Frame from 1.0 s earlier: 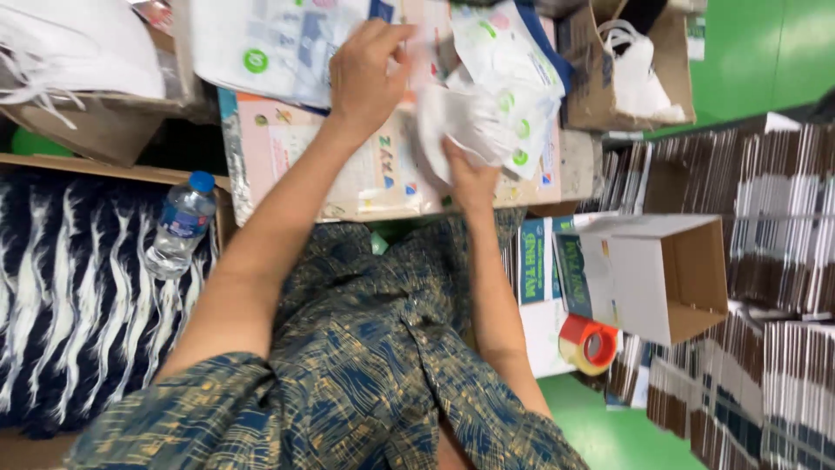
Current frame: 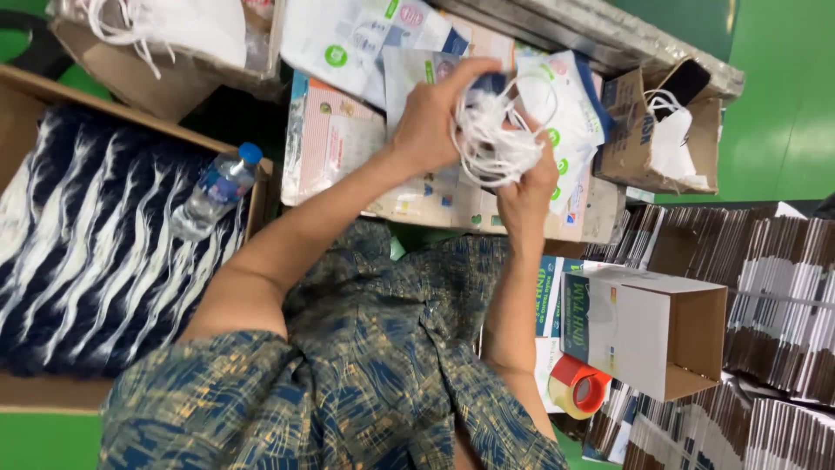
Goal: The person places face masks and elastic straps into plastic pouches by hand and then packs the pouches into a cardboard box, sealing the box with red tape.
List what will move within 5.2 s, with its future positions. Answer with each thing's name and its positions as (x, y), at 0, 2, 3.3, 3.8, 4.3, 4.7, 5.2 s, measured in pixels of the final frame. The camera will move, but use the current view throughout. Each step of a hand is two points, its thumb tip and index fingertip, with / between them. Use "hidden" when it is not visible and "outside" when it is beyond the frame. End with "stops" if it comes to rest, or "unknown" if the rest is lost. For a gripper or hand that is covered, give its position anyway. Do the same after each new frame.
bundle of white face masks: hidden hidden (485, 166) (478, 149) (459, 153) hidden hidden
white and blue mask pouch: (428, 89) (616, 103) (578, 130) stops
white and blue mask pouch: (365, 42) (365, 42) (365, 42) (391, 78) (432, 108) (498, 172) (533, 196)
right hand: (489, 156)/(496, 131) (531, 101)/(618, 50) (462, 184)/(475, 167) (463, 168)/(476, 151) (463, 179)/(474, 158) (503, 192)/(507, 174) (544, 193)/(557, 191)

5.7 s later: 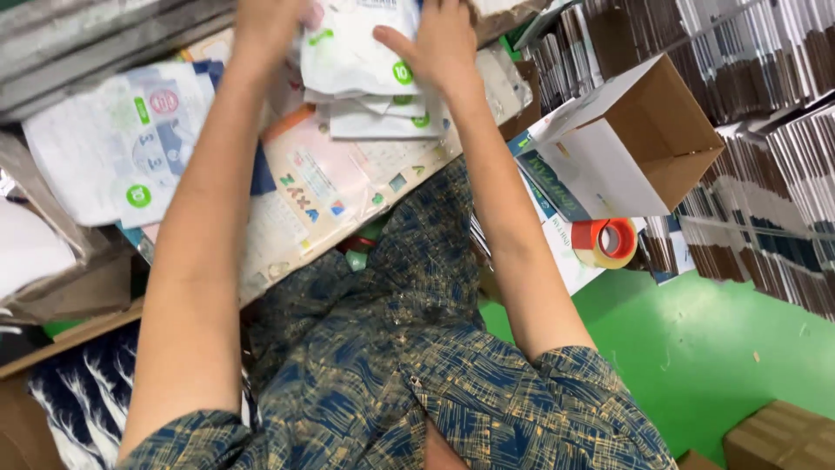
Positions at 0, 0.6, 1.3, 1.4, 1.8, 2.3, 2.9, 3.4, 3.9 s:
stack of filled mask pouches: (376, 94) (353, 91) (330, 139) (327, 136) (307, 163) (293, 145) (470, 136) (663, 170) hidden
open white cardboard box: (624, 144) (624, 144) (624, 144) (624, 144) (624, 144) (624, 144) (624, 144) (621, 160) (633, 183)
left hand: (315, 22)/(306, 23) (339, 126)/(315, 77) (349, 205)/(228, 112) (343, 206)/(222, 110) (271, 176)/(287, 143) (297, 184)/(267, 132) (443, 208)/(435, 116) (618, 182)/(621, 181) (543, 135)/(565, 108)
right hand: (376, 36)/(415, 16) (391, 114)/(415, 41) (356, 189)/(364, 111) (352, 182)/(364, 114) (415, 102)/(461, 68) (389, 131)/(383, 101) (477, 191)/(494, 183) (662, 186)/(700, 142) (619, 167)/(620, 164)

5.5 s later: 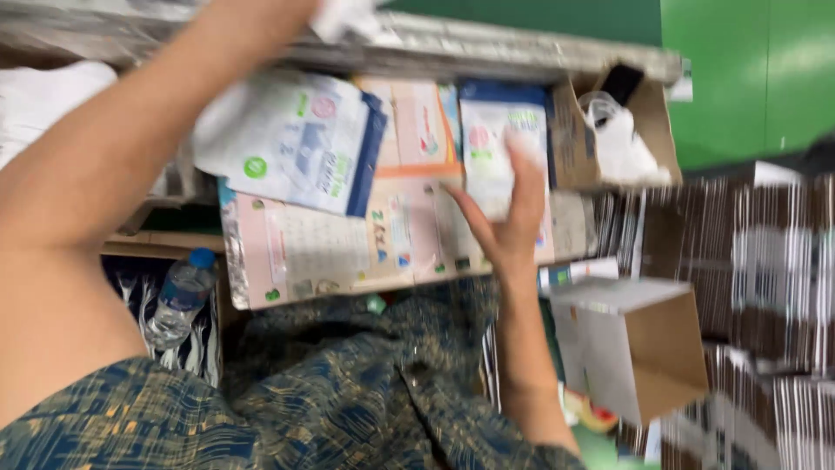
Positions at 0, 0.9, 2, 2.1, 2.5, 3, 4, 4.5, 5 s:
bundle of white face masks: hidden (462, 234) (441, 196) (452, 193) (467, 199) (504, 200) hidden hidden hidden
white and blue mask pouch: (298, 144) (298, 144) (344, 150) (367, 157) (420, 184) (488, 241) (496, 246) (499, 165) (528, 166)
right hand: (456, 190)/(501, 157) (464, 231)/(478, 205) (433, 212)/(443, 192) (438, 207)/(453, 186) (469, 214)/(476, 187) (507, 237)/(506, 233) (505, 239)/(525, 222) (496, 183)/(569, 137) (527, 152)/(559, 123)

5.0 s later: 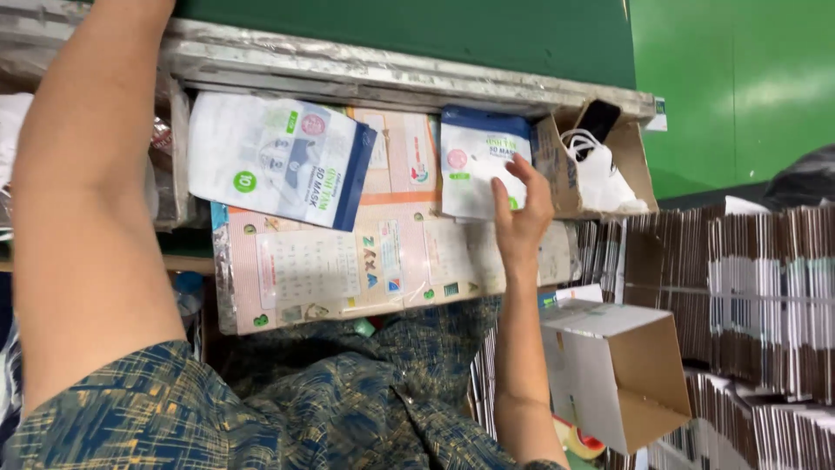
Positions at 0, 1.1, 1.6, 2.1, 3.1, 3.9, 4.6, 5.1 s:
bundle of white face masks: hidden (441, 242) (446, 247) (448, 242) (456, 231) hidden hidden hidden
white and blue mask pouch: (287, 163) (287, 163) (287, 163) (287, 163) (322, 175) (406, 222) (456, 261) (452, 225)
left hand: (295, 11)/(282, 6) (432, 268)/(412, 173) (446, 280)/(419, 190) (440, 262)/(434, 198) (375, 197)/(371, 183) (448, 252)/(462, 209) (470, 255)/(476, 238) (460, 194)/(465, 198)
right hand: (498, 184)/(524, 157) (445, 267)/(466, 236) (434, 275)/(478, 226) (439, 263)/(466, 227) (435, 244)/(444, 232) (448, 264)/(449, 262) (490, 265)/(514, 232) (493, 242)/(562, 204)

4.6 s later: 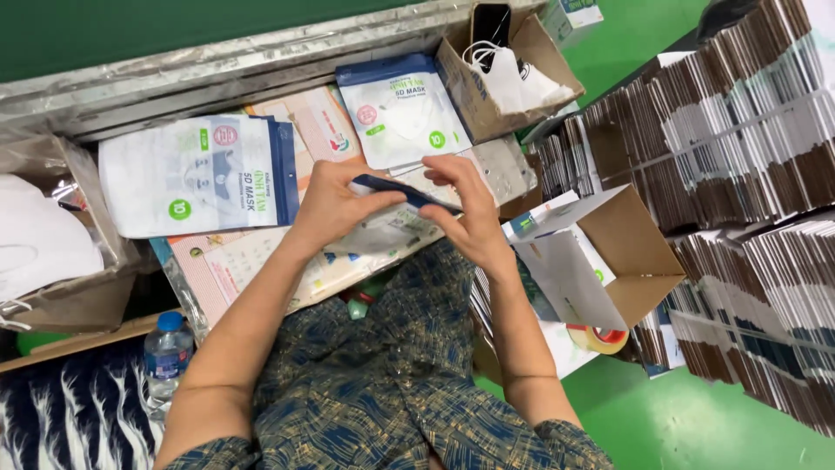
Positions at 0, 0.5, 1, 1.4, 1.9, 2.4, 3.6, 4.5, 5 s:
white and blue mask pouch: (395, 213) (381, 178) (392, 106) (344, 114) stops
left hand: (400, 202)/(401, 183) (367, 144)/(376, 147) (301, 174)/(268, 134) (113, 260)/(105, 250) (281, 276)/(273, 279) (284, 271)/(276, 270) (278, 280)/(277, 281) (247, 249)/(234, 243) (74, 40)/(31, 7)
right hand: (417, 205)/(428, 163) (419, 181)/(469, 117) (405, 114)/(410, 82) (326, 228)/(320, 219) (290, 245)/(301, 236) (292, 243)/(296, 240) (296, 246)/(300, 244) (287, 245)/(290, 238) (253, 247)/(255, 244)

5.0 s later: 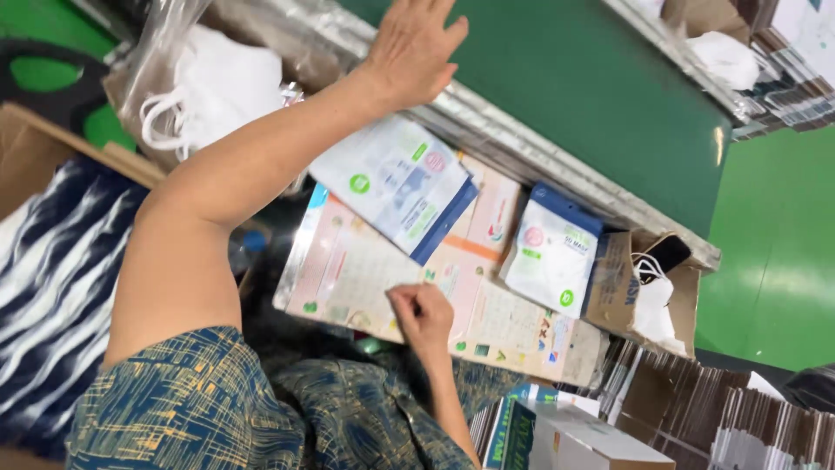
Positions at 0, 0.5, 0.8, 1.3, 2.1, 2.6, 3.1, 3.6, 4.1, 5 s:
bundle of white face masks: hidden hidden (538, 180) (618, 379) (458, 300) (470, 326) (527, 290) (520, 264) (510, 262) hidden
white and blue mask pouch: (395, 183) (395, 183) (395, 183) (395, 183) (395, 183) (395, 183) (412, 194) (441, 197) (452, 271) (481, 303)
right hand: (394, 294)/(397, 293) (399, 293)/(403, 292) (526, 272)/(580, 249) (562, 304)/(574, 274) (449, 316)/(484, 285) (450, 319)/(490, 282) (494, 298)/(525, 288) (501, 272)/(509, 256) (493, 281)/(508, 263) (521, 327)/(525, 311)

